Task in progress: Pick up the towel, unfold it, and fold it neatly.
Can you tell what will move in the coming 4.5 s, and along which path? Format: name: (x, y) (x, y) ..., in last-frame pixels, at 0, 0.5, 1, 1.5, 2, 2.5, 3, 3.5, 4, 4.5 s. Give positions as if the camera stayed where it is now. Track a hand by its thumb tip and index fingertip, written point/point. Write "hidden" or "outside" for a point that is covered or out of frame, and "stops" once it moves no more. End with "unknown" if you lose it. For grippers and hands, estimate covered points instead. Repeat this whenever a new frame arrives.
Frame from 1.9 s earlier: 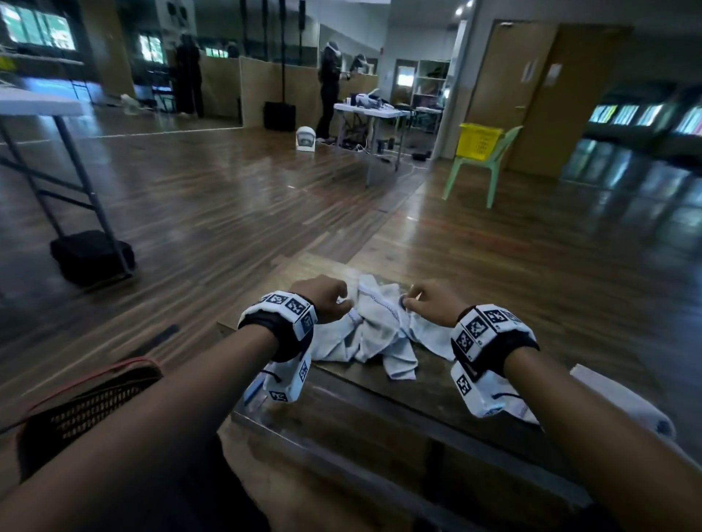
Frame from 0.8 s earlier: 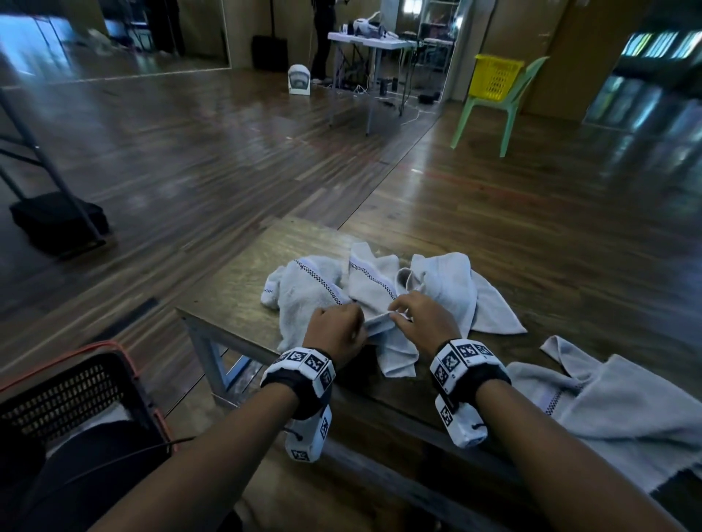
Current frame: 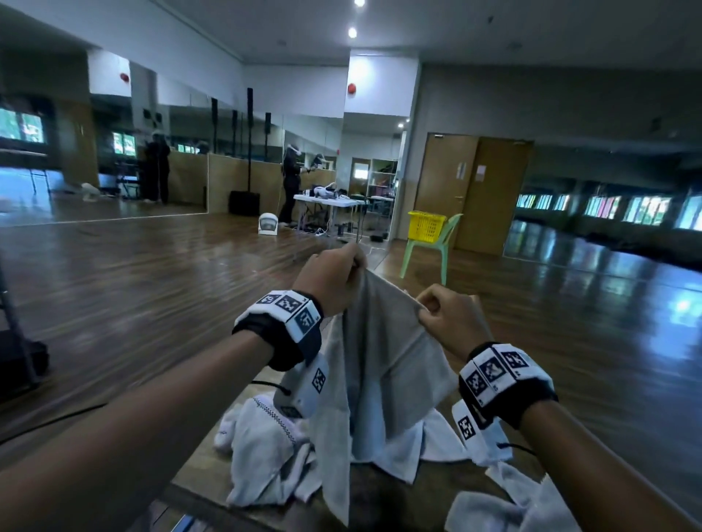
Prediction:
white towel with checkered stripe: (376, 373) (394, 401) (448, 447) (425, 456) (433, 466) (422, 465) (434, 437) (430, 362) (474, 281) (463, 341)
left hand: (356, 270)/(365, 268) (342, 295)/(344, 292) (445, 366)/(439, 358) (429, 350)/(428, 354) (435, 359)/(424, 360) (414, 346)/(408, 351) (394, 300)/(393, 305) (358, 128)/(353, 131) outside (370, 184)/(358, 190)
right hand: (418, 310)/(418, 309) (468, 322)/(471, 325) (468, 346)/(469, 346) (459, 399)/(454, 392) (451, 375)/(452, 380) (470, 432)/(476, 435) (542, 433)/(547, 436) (650, 270)/(666, 272) outside (593, 235)/(604, 232)

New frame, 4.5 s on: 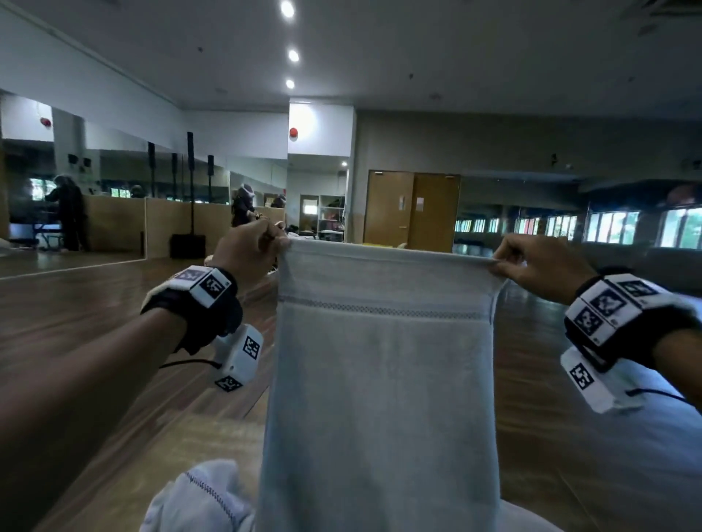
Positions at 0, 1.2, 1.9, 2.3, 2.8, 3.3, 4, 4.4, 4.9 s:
white towel with checkered stripe: (384, 384) outside outside outside outside outside (367, 521) (376, 485) outside
left hand: (286, 237)/(277, 242) outside outside outside outside outside (281, 510)/(285, 502) (271, 424)/(281, 418) (271, 418)/(275, 415)
right hand: (486, 270)/(493, 268) outside outside outside outside outside outside (496, 461)/(489, 451) (483, 455)/(472, 445)

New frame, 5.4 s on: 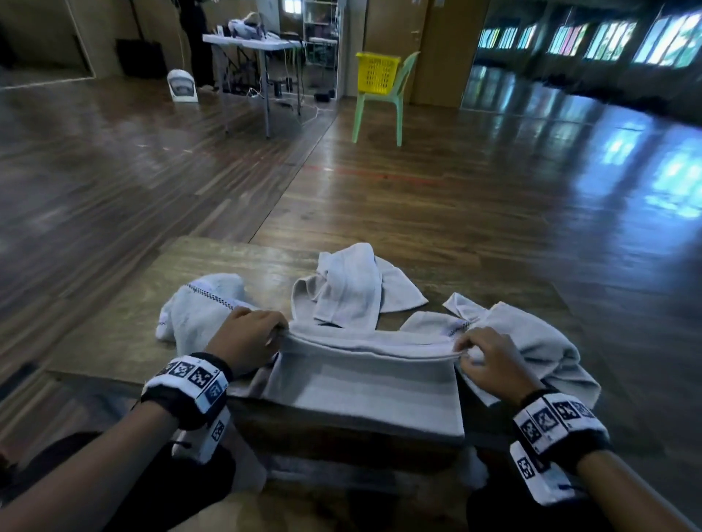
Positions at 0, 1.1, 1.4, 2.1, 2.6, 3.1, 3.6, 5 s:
left hand: (279, 337)/(281, 334) (279, 386)/(281, 380) (282, 389)/(287, 386) (274, 407)/(281, 394) (274, 329)/(274, 322) (294, 329)/(295, 329) (353, 367)/(359, 343) (352, 369)/(334, 344)
right hand: (464, 362)/(456, 356) (479, 416)/(468, 402) (474, 420)/(464, 405) (471, 439)/(464, 424) (499, 380)/(490, 379) (460, 351)/(469, 364) (391, 378)/(392, 358) (419, 384)/(414, 363)

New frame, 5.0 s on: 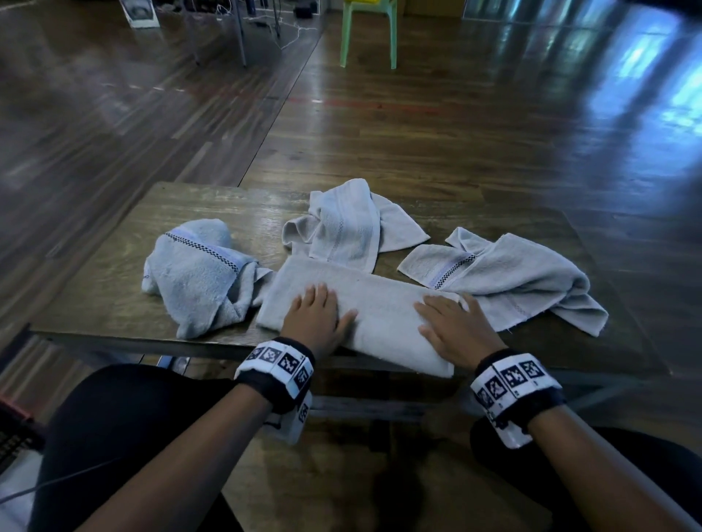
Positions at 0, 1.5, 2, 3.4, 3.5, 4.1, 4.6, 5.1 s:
white towel with checkered stripe: (371, 315) (352, 310) (386, 300) (347, 312) (346, 312) (375, 335) (388, 343) (388, 341)
left hand: (352, 312)/(332, 288) (428, 386)/(428, 364) (455, 340)/(447, 330) (301, 311)/(292, 319) (301, 311)/(292, 319) (329, 294)/(322, 293) (342, 296)/(335, 296) (342, 297)/(339, 293)
right hand: (422, 322)/(416, 302) (440, 306)/(446, 301) (475, 258)/(476, 255) (337, 259)/(343, 262) (336, 260)/(341, 261) (399, 295)/(405, 288) (416, 305)/(417, 295) (413, 295)/(413, 292)

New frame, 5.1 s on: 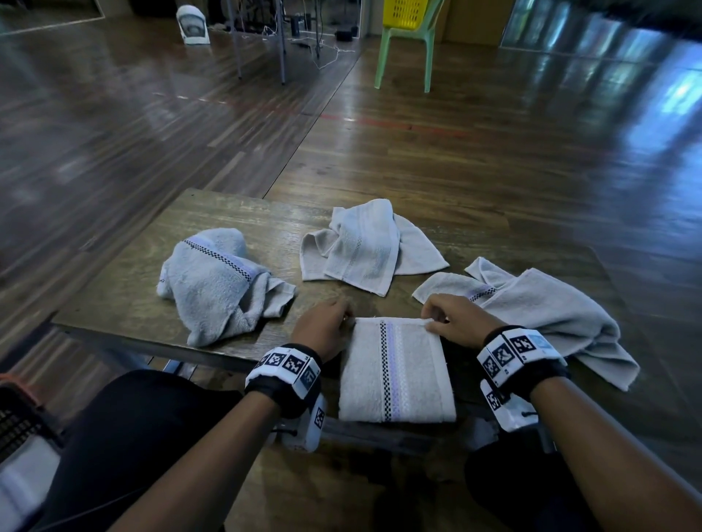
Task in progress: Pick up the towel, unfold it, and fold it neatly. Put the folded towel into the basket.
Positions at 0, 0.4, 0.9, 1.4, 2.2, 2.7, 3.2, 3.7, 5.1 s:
white towel with checkered stripe: (396, 370) (403, 373) (396, 372) (395, 367) (396, 368) (384, 375) (361, 397) (249, 344) outside
left hand: (352, 319)/(350, 314) (386, 335)/(391, 320) (391, 346)/(385, 313) (348, 324)/(342, 303) (358, 354)/(342, 366) (349, 353)/(348, 355) (303, 387)/(309, 379) (144, 328)/(150, 309) outside
right hand: (426, 324)/(426, 321) (424, 322)/(425, 324) (409, 339)/(408, 320) (424, 328)/(432, 301) (433, 349)/(441, 365) (420, 364)/(417, 364) (413, 373)/(407, 362) (331, 296)/(318, 295) outside

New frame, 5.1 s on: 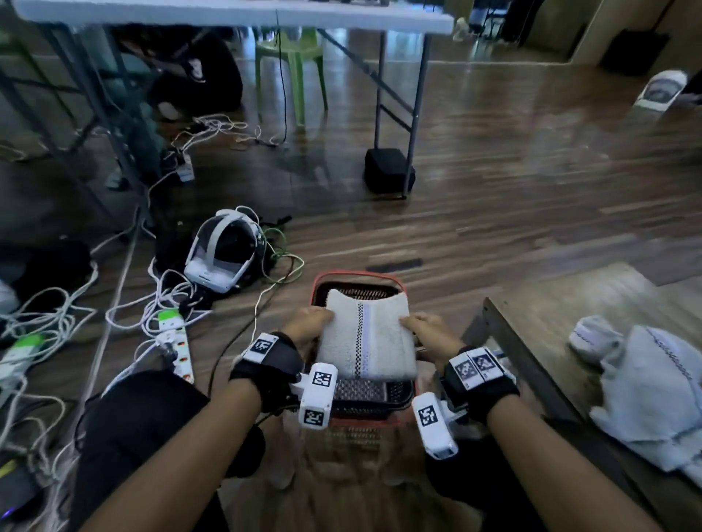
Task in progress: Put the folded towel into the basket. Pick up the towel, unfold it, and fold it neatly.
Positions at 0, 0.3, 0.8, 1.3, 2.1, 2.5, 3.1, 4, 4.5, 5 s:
white towel with checkered stripe: (367, 336) (362, 350) (355, 330) (355, 333) (354, 335) (361, 334) stops
white towel with checkered stripe: (649, 389) (649, 389) (649, 389) (649, 389) (649, 389) (649, 389) (649, 389) (649, 389) (626, 369) (617, 362)
left hand: (332, 318)/(337, 318) (336, 339)/(337, 343) (334, 323)/(334, 322) (338, 327)/(331, 311) (346, 339)/(340, 326) (359, 314)/(345, 321) (553, 268)/(523, 258) outside/(674, 389) (649, 441)/(633, 421) (636, 426)/(625, 416)
right hand: (397, 319)/(394, 322) (381, 340)/(381, 350) (373, 325)/(371, 328) (371, 321)/(381, 315) (361, 339)/(369, 325) (386, 333)/(397, 339) (623, 300)/(628, 305) outside (693, 455)/(674, 424) (661, 426)/(661, 411)

